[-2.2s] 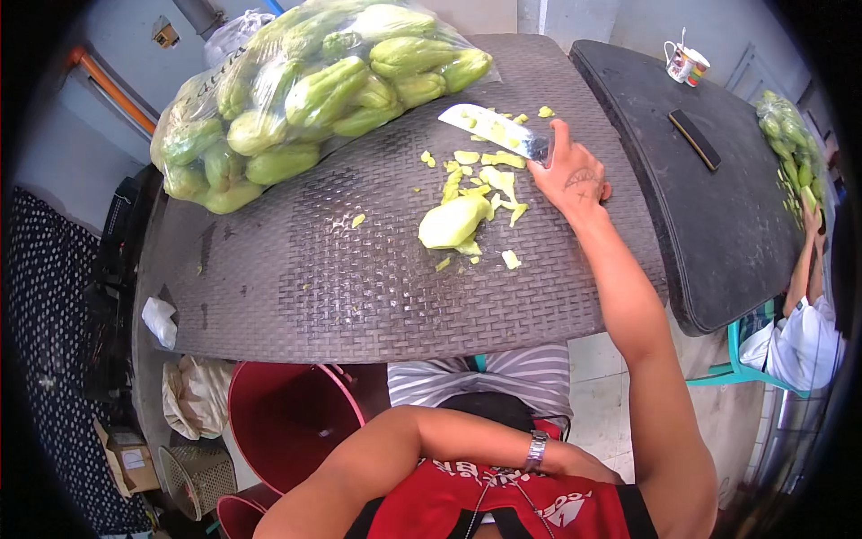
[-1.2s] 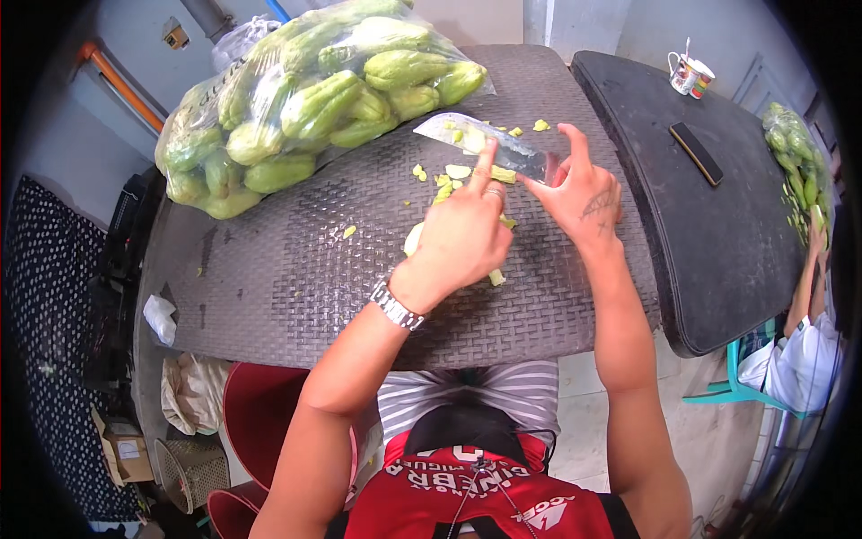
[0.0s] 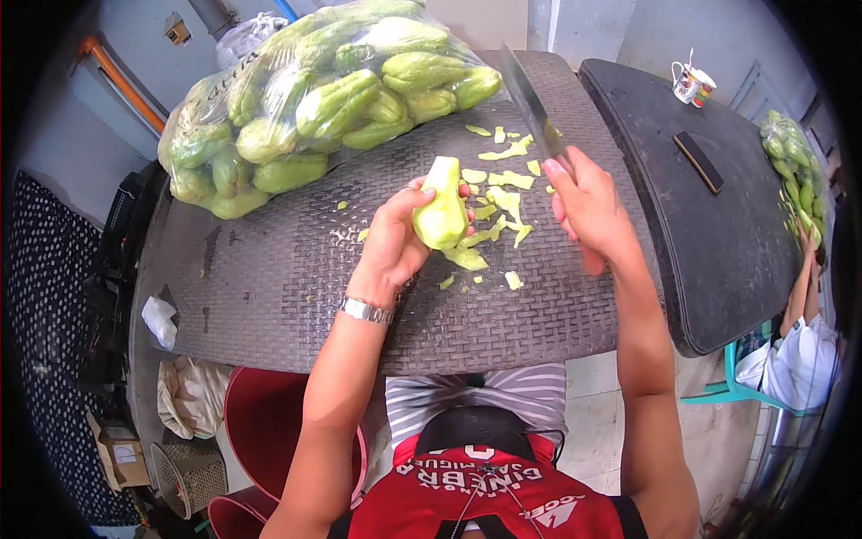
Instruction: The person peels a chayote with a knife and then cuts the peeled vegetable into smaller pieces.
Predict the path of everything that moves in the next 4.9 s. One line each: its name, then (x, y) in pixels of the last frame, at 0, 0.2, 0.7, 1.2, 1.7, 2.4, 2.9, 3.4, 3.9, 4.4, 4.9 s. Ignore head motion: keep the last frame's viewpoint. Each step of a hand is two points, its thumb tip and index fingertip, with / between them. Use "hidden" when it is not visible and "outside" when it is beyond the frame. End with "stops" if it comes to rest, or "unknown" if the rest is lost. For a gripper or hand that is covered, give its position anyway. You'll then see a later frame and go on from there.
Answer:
large knife with red handle: (543, 132) (515, 123) (491, 163) (412, 195) (416, 191) (423, 185) (424, 181) (425, 186) (431, 183) (501, 188) (510, 241)
peeled chayote: (440, 208) (433, 195) (416, 195) (397, 196) (393, 201) (390, 201) (396, 199) (396, 201) (402, 201) (451, 223) (478, 278)
left hand: (432, 188)/(454, 175) (427, 157)/(463, 170) (406, 152)/(428, 162) (385, 163)/(405, 168) (387, 165)/(408, 169) (391, 168)/(406, 169) (381, 166)/(400, 169) (382, 169)/(403, 171) (390, 170)/(403, 174) (460, 230)/(448, 217) (475, 306)/(464, 274)
right hand: (546, 171)/(547, 173) (518, 155)/(522, 164) (504, 171)/(478, 199) (439, 218)/(431, 233) unknown

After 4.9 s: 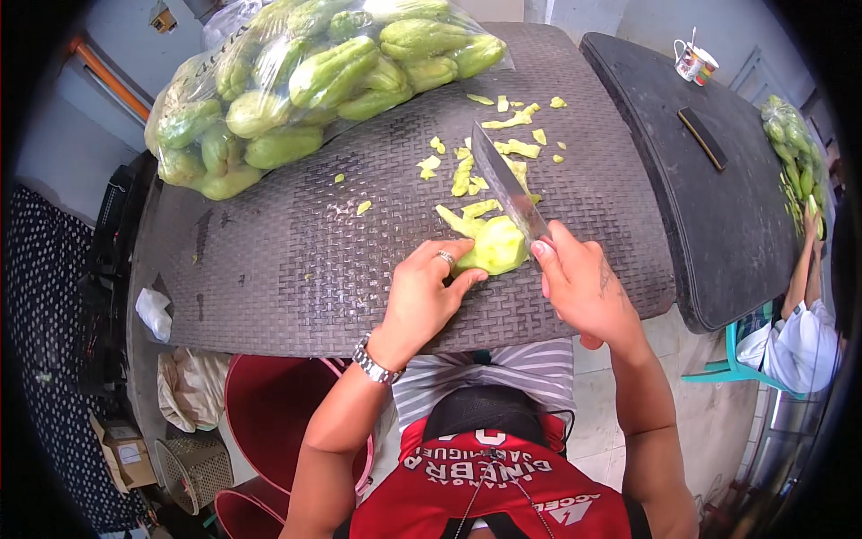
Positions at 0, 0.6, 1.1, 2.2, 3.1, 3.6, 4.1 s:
large knife with red handle: (520, 209) (529, 207) (532, 215) (531, 246) (537, 220) (547, 227) (516, 213)
peeled chayote: (493, 247) (492, 247) (501, 257) (491, 283) (504, 269) (500, 268) (492, 259)
left hand: (483, 278)/(471, 245) (492, 270)/(473, 237) (513, 288)/(486, 244) (512, 311)/(495, 260) (515, 284)/(505, 237) (511, 270)/(504, 228) (504, 286)/(505, 237)
right hand: (540, 248)/(551, 257) (537, 242)/(541, 253) (544, 249)/(546, 261) (547, 311)/(560, 305) (549, 293)/(557, 291) (543, 292)/(553, 287) (537, 285)/(549, 274)

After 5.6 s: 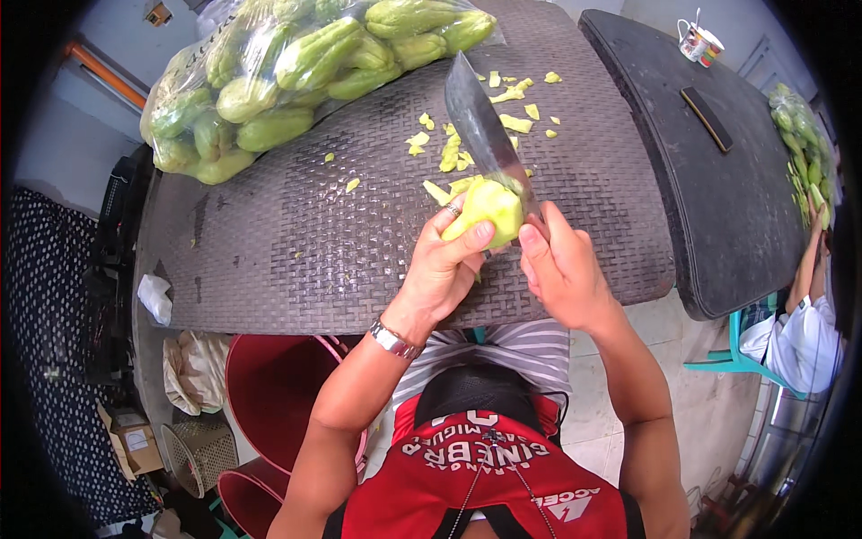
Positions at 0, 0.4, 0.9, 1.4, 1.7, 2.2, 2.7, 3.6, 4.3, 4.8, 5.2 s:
large knife with red handle: (501, 159) (497, 168) (502, 184) (505, 248) (505, 257) (506, 246) (528, 216) (494, 183) (421, 91) (401, 151) (402, 144)
peeled chayote: (486, 213) (482, 211) (487, 209) (494, 244) (494, 247) (493, 259) (474, 267) (443, 240) (396, 117) (405, 102) (414, 103)
peeled chayote half: hidden hidden hidden hidden hidden (509, 227) (466, 188) stops
left hand: (489, 230)/(492, 191) (484, 223)/(483, 185) (449, 204)/(391, 123) (474, 253)/(500, 185) (484, 267)/(490, 206) (495, 275)/(502, 183) (451, 293)/(425, 274) (448, 218)/(435, 189) (363, 82)/(390, 71) (385, 70)/(410, 78) (352, 86)/(421, 83)
right hand: (522, 232)/(531, 241) (526, 231)/(536, 236) (541, 246)/(553, 245) (530, 281)/(542, 276) (534, 282)/(547, 278) (540, 275)/(549, 259) (537, 269)/(546, 276) (445, 247)/(467, 225) (438, 132)/(453, 111) (408, 189)/(457, 109) (410, 179)/(463, 96)

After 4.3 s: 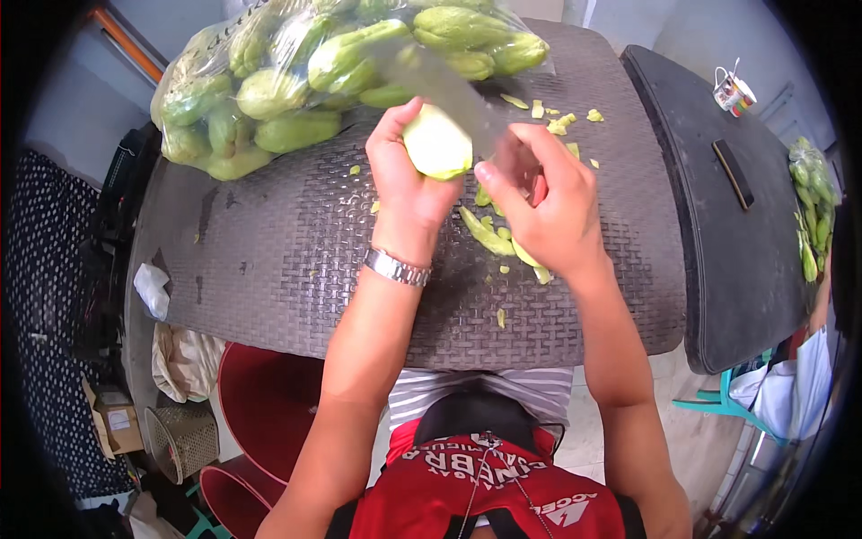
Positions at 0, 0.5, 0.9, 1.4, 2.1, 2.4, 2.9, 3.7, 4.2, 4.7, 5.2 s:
large knife with red handle: (471, 119) (439, 180) (441, 173) (439, 166) (452, 152) (457, 130) (519, 135) (494, 168) (489, 173) (485, 178) (483, 179)
peeled chayote: (436, 140) (448, 125) (460, 129) (466, 134) (475, 135) (478, 141) (458, 155) (437, 155) (432, 156) (427, 158) (437, 168)
left hand: (403, 95)/(436, 88) (430, 86)/(454, 97) (393, 99)/(468, 106) (440, 108)/(470, 110) (430, 120)/(456, 116) (439, 122)/(459, 117) (431, 107)/(468, 122) (395, 110)/(444, 109) (391, 114)/(433, 112) (384, 116)/(424, 115) (400, 121)/(442, 119)
right hand: (485, 169)/(501, 145) (441, 223)/(503, 142) (446, 213)/(511, 128) (456, 204)/(501, 126) (461, 194)/(502, 133) (464, 176)/(506, 132) (543, 139)/(551, 151) (494, 177)/(491, 184) (487, 183)/(491, 191) (482, 189)/(484, 195) (480, 192)/(488, 195)

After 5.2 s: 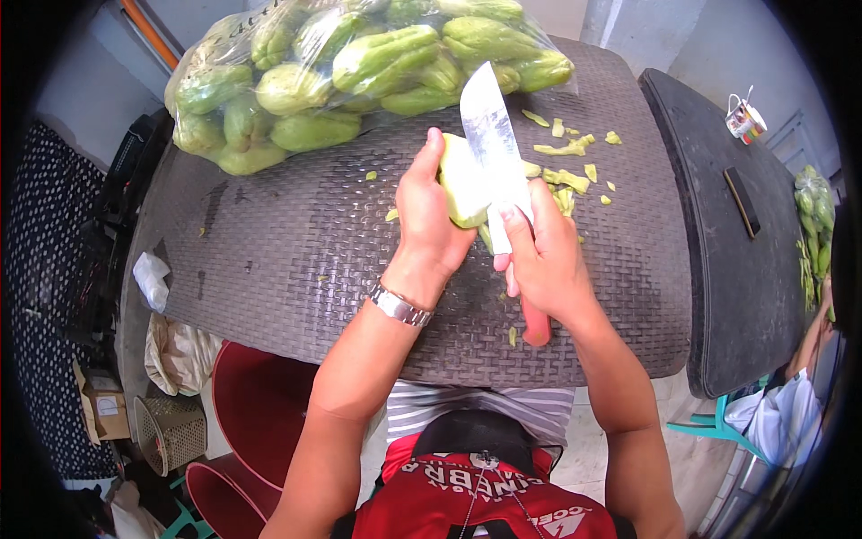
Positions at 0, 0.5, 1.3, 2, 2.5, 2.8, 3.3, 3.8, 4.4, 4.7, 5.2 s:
large knife with red handle: (506, 197) (503, 200) (493, 198) (436, 232) (435, 229) (428, 231) (427, 228) (422, 227) (422, 226) (430, 212) (426, 216)
peeled chayote: (462, 182) (458, 180) (445, 174) (439, 169) (431, 173) (424, 177) (425, 177) (428, 181) (409, 175) (445, 187) (436, 183)
left hand: (428, 130)/(471, 133) (422, 130)/(475, 129) (404, 135)/(454, 132) (373, 127)/(429, 134) (358, 133)/(412, 141) (347, 137)/(402, 146) (344, 145)/(396, 147) (351, 147)/(400, 154) (329, 147)/(370, 142) (362, 151)/(405, 149) (354, 146)/(395, 146)
right hand: (503, 209)/(510, 213) (498, 210)/(501, 218) (497, 217)/(493, 218) (440, 280)/(491, 260) (444, 269)/(488, 267) (441, 272)/(481, 270) (438, 270)/(480, 275) (437, 271)/(478, 272) (437, 260)/(476, 274) (443, 250)/(484, 266) (442, 255)/(483, 271)

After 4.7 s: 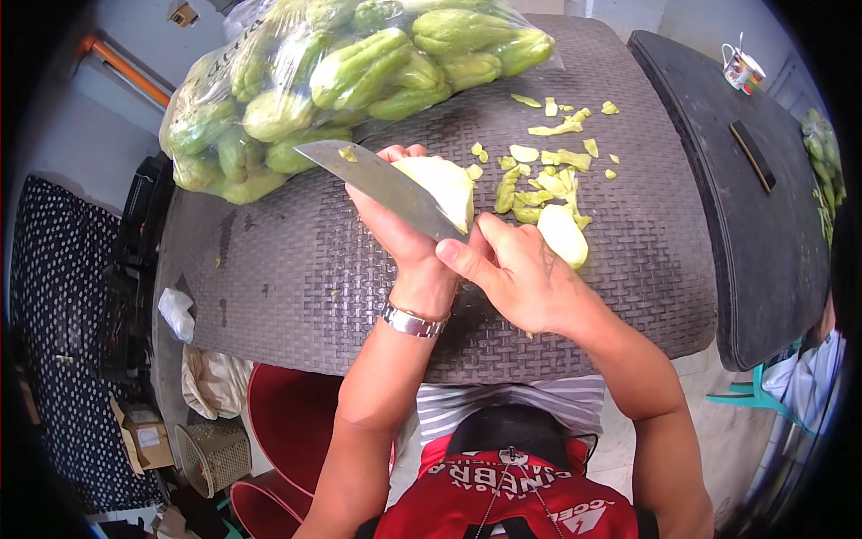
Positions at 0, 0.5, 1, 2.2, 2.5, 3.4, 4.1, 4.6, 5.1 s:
large knife with red handle: (424, 216) (421, 220) (418, 224) (426, 211) (431, 207) (512, 172) (491, 193) stops
peeled chayote: (438, 187) (428, 185) (423, 185) (446, 187) (449, 185) (450, 170) (443, 172) (444, 179) (455, 181)
left hand: (350, 165)/(392, 157) (341, 162)/(380, 156) (344, 161)/(381, 156) (358, 171)/(403, 157) (372, 165)/(424, 152) (404, 126)/(445, 124) (400, 137)/(450, 119) (397, 142)/(455, 124) (417, 142)/(468, 133)
right hand: (440, 253)/(490, 261) (440, 258)/(489, 267) (439, 265)/(486, 277) (442, 248)/(496, 247) (445, 253)/(494, 249) (518, 195)/(518, 208) (495, 216)/(502, 231) (490, 216)/(497, 231) (498, 206)/(499, 225)

